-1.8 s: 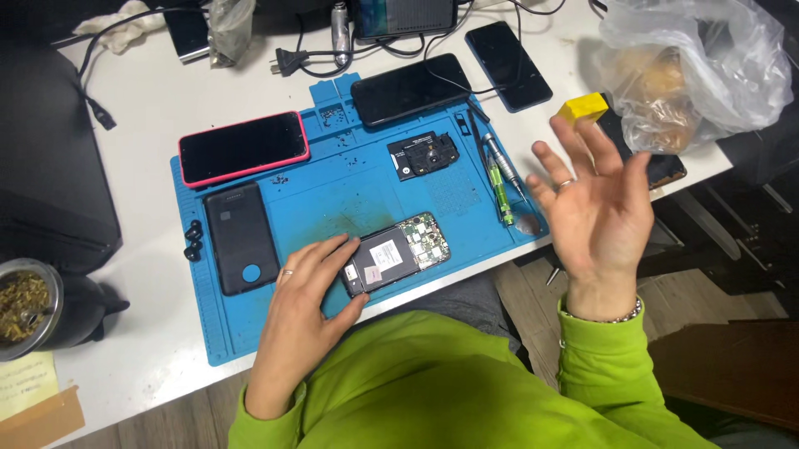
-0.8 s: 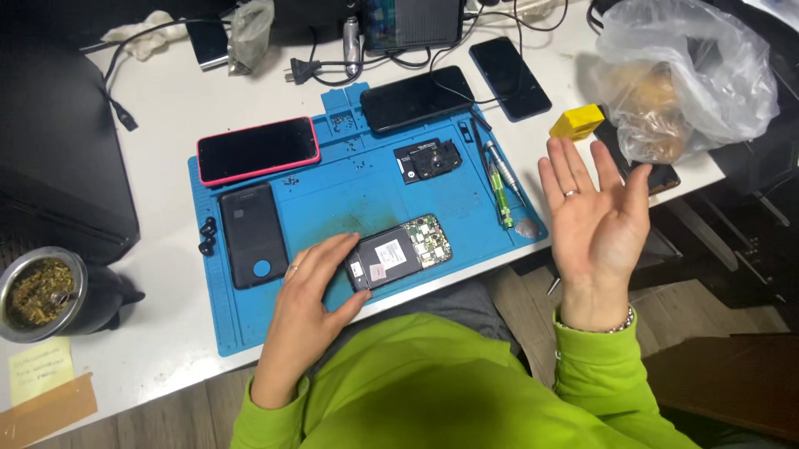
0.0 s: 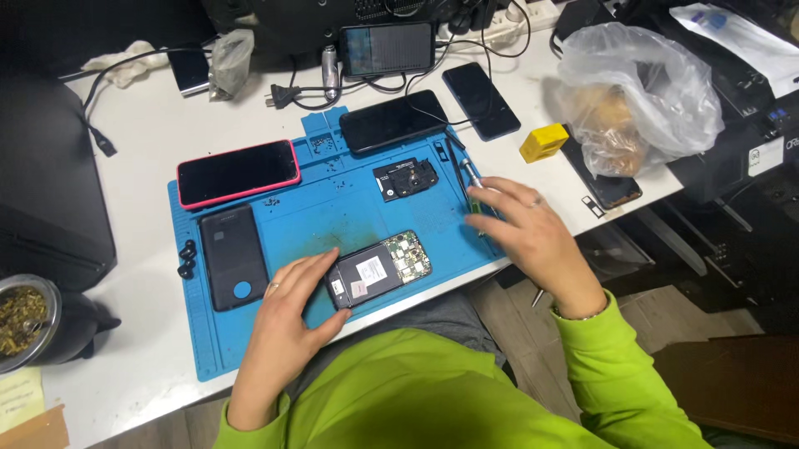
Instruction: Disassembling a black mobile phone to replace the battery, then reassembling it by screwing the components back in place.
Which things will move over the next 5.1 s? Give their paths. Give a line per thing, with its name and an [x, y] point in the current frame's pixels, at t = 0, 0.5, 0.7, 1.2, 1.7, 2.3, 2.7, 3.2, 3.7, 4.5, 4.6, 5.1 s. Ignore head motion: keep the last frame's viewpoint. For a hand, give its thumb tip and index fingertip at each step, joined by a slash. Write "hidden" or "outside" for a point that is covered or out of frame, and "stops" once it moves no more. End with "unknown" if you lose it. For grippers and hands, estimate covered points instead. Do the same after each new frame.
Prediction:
green screwdriver: [481, 215] [452, 195] [386, 241] [352, 267] [345, 284] [495, 177] [486, 191] [472, 192] stops
opened black phone: [378, 269] [374, 268] [357, 272] [357, 276] [369, 266] [374, 267] [377, 267] [377, 267] [375, 266] stops
right hand: [486, 221]/[469, 216] [463, 185]/[470, 146] [381, 244]/[397, 182] [350, 273]/[350, 226] [346, 291]/[332, 259] [499, 173]/[522, 157] [484, 194]/[492, 198] [495, 191]/[509, 152] [508, 158]/[498, 148] [407, 233]/[399, 234] [408, 231]/[400, 233] [487, 160]/[495, 161]

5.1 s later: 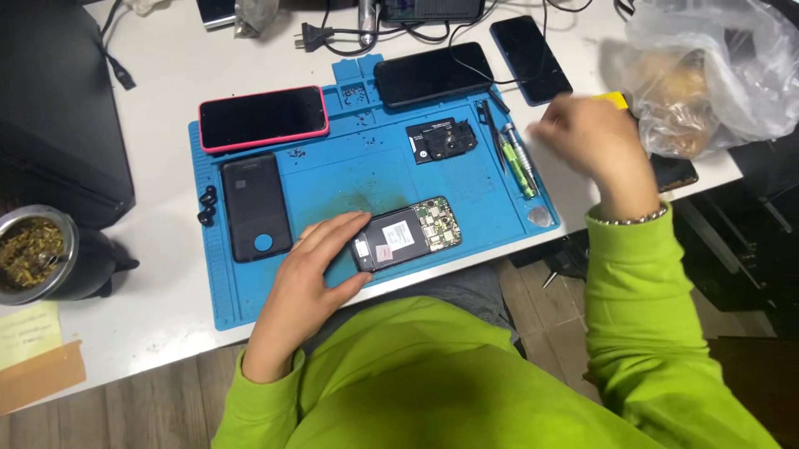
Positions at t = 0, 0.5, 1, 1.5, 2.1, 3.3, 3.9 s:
silver screwdriver: [522, 156] [516, 146] [554, 127] [436, 165] [380, 189] [368, 221] [361, 247]
opened black phone: [404, 233] [405, 235] [405, 235] [403, 234] [402, 234] [388, 245] [395, 238]
right hand: [537, 131]/[544, 133] [514, 139]/[526, 133] [540, 106]/[555, 111] [482, 155]/[472, 129] [389, 169]/[383, 170] [381, 229]/[396, 153] [377, 251]/[376, 203]

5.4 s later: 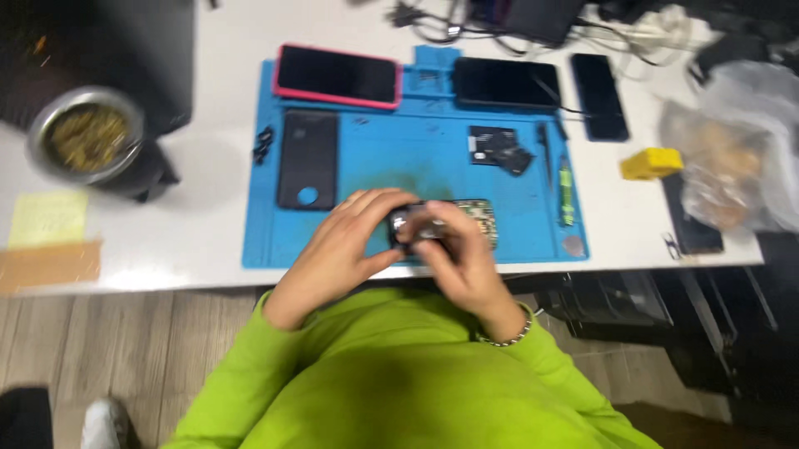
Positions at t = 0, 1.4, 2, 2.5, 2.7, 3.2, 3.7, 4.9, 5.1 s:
silver screwdriver: [424, 229] [425, 229] [437, 231] [421, 241] [426, 239] [434, 240] [435, 235] stops
opened black phone: [443, 226] [453, 224] [440, 226] [435, 231] [423, 224] [441, 226] [444, 225] stops
left hand: [399, 260]/[417, 200] [403, 256]/[421, 211] [408, 260]/[422, 205] [404, 261]/[417, 218] [404, 263]/[410, 225] [409, 262]/[416, 228] [407, 257]/[419, 217] stops
right hand: [415, 245]/[426, 201] [418, 241]/[418, 213] [429, 244]/[441, 203] [406, 253]/[421, 218] [415, 253]/[443, 208] [426, 249]/[451, 204] [416, 248]/[444, 206] [421, 249]/[440, 203] [439, 249]/[444, 207]

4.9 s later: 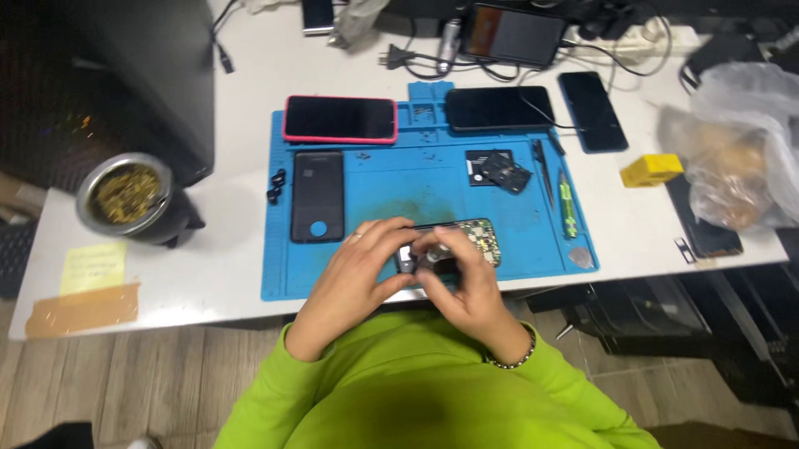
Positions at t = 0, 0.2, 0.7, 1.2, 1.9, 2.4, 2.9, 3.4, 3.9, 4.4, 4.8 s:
silver screwdriver: [432, 254] [436, 257] [437, 252] [438, 244] [447, 234] [447, 234] [437, 240] [440, 238] [436, 244] [424, 261] [421, 255]
left hand: [411, 282]/[421, 237] [412, 283]/[422, 237] [413, 280]/[421, 234] [409, 281]/[421, 226] [408, 281]/[418, 211] [405, 281]/[416, 213] [408, 278]/[419, 234] [410, 277]/[415, 240] stops
right hand: [421, 272]/[433, 227] [438, 271]/[438, 231] [441, 259]/[443, 219] [438, 253]/[457, 209] [446, 238]/[469, 187] [447, 240]/[470, 188] [436, 250]/[456, 202] [439, 247]/[459, 198] [439, 254]/[452, 209] [408, 273]/[424, 236] [417, 268]/[419, 224]

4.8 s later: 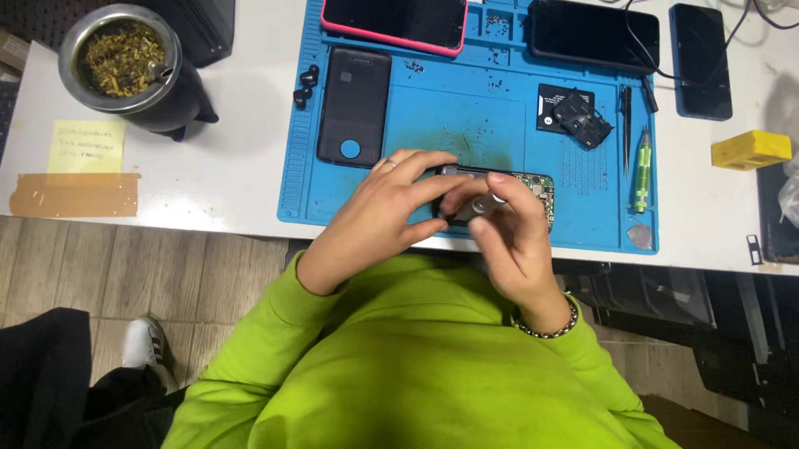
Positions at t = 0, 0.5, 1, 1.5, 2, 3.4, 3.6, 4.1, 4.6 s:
silver screwdriver: [482, 206] [592, 243] [572, 234] [558, 228] [546, 222] [501, 179] [499, 183] [530, 179] [594, 171]
opened black phone: [496, 200] [498, 199] [507, 205] [513, 198] [503, 201] [488, 202] [491, 202] [496, 201] [502, 201]
left hand: [441, 227]/[467, 183] [445, 226]/[473, 181] [447, 226]/[470, 180] [455, 222]/[478, 176] [449, 225]/[478, 170] [449, 229]/[467, 168] [447, 226]/[469, 168] [448, 229]/[467, 161] [454, 223]/[457, 175]
right hand: [471, 220]/[490, 169] [572, 237]/[528, 248] [573, 397]/[542, 396] [524, 421]/[519, 399] [543, 234]/[540, 211] [477, 199]/[528, 144] [472, 204]/[526, 150] [504, 189]/[573, 144] [564, 176]/[653, 139]

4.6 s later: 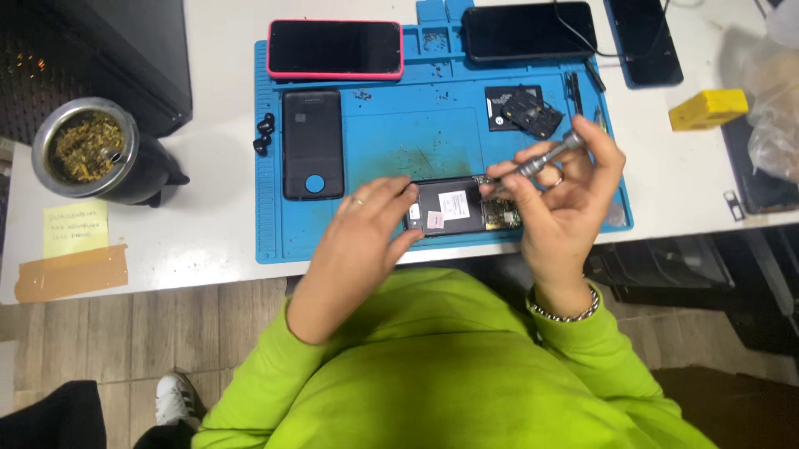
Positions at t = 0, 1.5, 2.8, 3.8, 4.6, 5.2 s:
silver screwdriver: [533, 165] [628, 137] [623, 131] stops
left hand: [423, 235]/[417, 189] [418, 244]/[417, 191] [407, 231]/[416, 195] [368, 201]/[382, 181] [364, 202]/[381, 181] [330, 197]/[354, 183]
right hand: [509, 174]/[576, 126] [630, 147]/[633, 123] [637, 141]/[641, 124] [672, 152]/[669, 139] [609, 174]/[628, 161] [597, 176]/[619, 159]

